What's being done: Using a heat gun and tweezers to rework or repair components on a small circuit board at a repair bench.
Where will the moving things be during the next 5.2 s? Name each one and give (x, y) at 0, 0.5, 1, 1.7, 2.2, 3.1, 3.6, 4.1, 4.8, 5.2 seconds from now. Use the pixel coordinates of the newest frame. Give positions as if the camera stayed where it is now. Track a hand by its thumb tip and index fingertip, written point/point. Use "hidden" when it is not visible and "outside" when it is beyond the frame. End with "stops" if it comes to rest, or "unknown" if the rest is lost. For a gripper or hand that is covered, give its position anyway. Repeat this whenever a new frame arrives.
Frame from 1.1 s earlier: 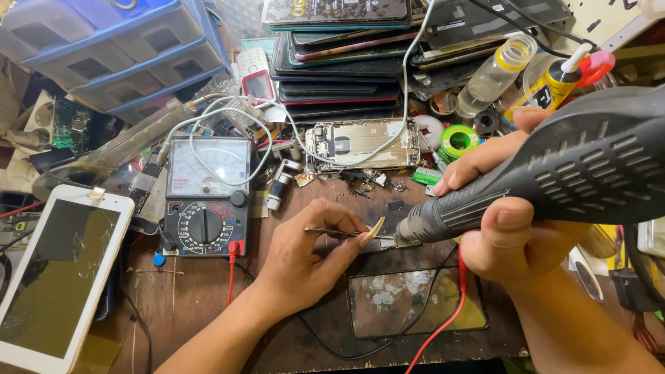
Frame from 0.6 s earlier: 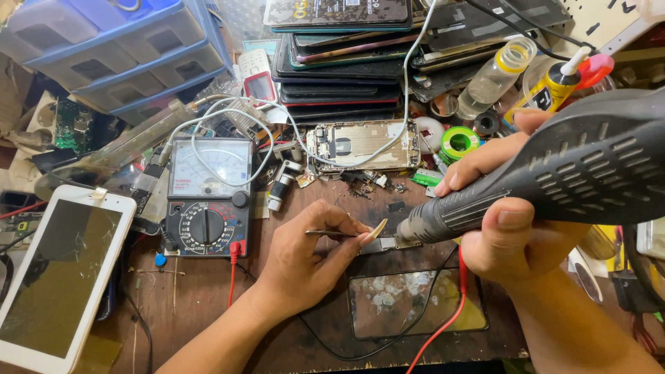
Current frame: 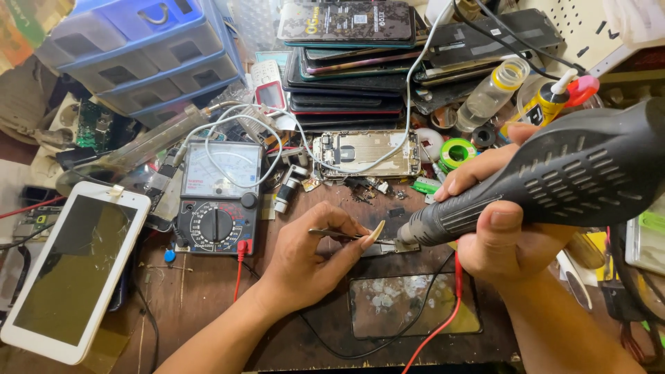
right hand: (498, 206)/(514, 155) (499, 205)/(490, 176) (502, 205)/(518, 161) (500, 204)/(507, 162) (496, 204)/(524, 152) (498, 204)/(511, 155) (498, 205)/(525, 149) (500, 204)/(507, 156) (494, 202)/(492, 172) (495, 205)/(511, 160)

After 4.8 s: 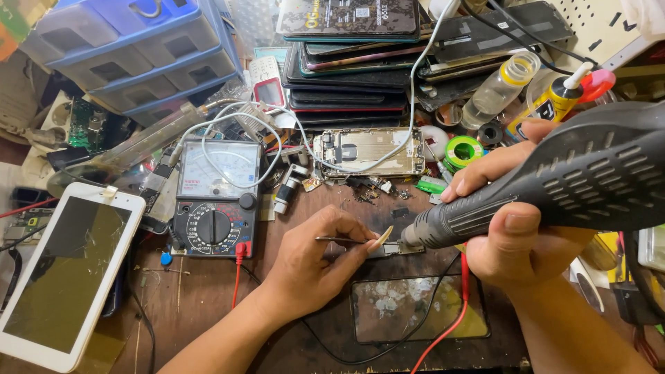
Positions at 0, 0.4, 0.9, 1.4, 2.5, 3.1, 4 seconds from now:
right hand: (508, 203)/(502, 170) (509, 206)/(523, 158) (511, 207)/(510, 167) (519, 205)/(516, 166) (516, 191)/(491, 185) (514, 202)/(506, 167) (511, 211)/(504, 170)

